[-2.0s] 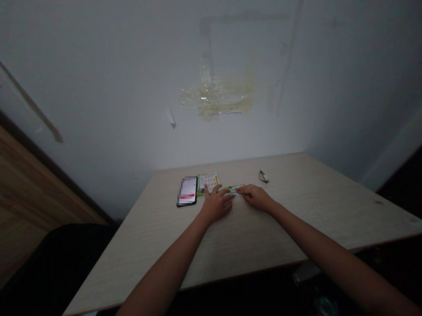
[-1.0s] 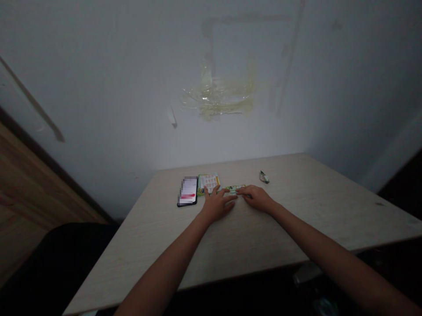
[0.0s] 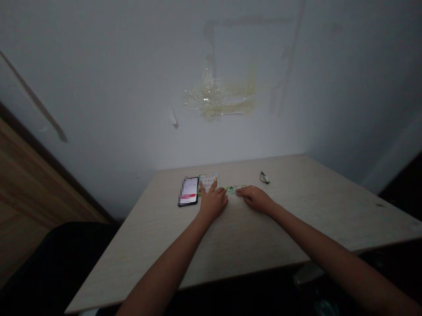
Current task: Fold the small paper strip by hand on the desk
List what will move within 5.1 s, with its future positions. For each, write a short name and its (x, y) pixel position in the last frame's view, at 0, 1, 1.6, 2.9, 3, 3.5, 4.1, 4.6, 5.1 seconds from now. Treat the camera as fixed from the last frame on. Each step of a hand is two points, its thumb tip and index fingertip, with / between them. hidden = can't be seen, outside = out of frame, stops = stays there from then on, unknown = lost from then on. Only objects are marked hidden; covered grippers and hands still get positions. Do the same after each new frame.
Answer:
left hand: (227, 197)/(230, 192) (231, 199)/(232, 194) (234, 201)/(231, 194) (236, 203)/(237, 197) (236, 204)/(237, 197) (236, 205)/(239, 198) (235, 204)/(238, 198) (235, 203)/(238, 198) (234, 200)/(237, 196)

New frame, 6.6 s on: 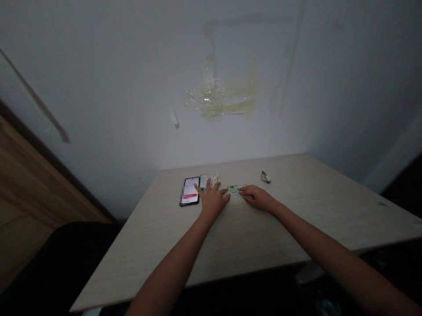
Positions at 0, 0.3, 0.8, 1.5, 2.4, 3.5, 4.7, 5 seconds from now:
left hand: (230, 195)/(229, 190) (230, 195)/(228, 190) (231, 197)/(232, 192) (232, 198)/(233, 193) (238, 205)/(239, 197) (234, 200)/(237, 195) (229, 196)/(230, 190) (232, 198)/(234, 191)

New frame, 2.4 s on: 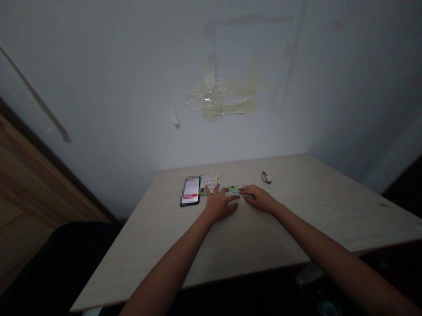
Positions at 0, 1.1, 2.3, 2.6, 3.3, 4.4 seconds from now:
left hand: (238, 205)/(240, 197) (234, 200)/(237, 195) (229, 197)/(230, 190) (232, 199)/(234, 192) (235, 200)/(237, 195) (235, 202)/(235, 193)

